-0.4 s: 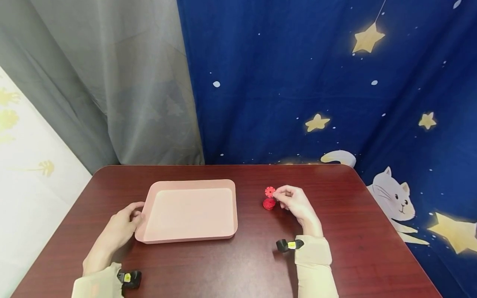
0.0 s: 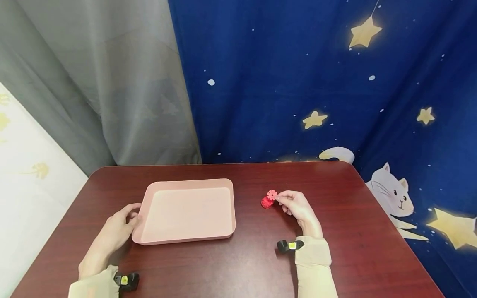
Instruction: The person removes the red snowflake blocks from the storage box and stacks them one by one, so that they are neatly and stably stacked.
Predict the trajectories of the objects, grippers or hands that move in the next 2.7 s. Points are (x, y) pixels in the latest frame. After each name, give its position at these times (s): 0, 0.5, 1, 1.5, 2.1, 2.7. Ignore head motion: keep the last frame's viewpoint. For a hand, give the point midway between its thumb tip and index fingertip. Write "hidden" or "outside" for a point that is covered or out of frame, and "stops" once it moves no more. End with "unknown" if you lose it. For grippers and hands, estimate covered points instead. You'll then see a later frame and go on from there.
right hand: (272, 200) (269, 203) (262, 200) (259, 201) (257, 203) (270, 203)

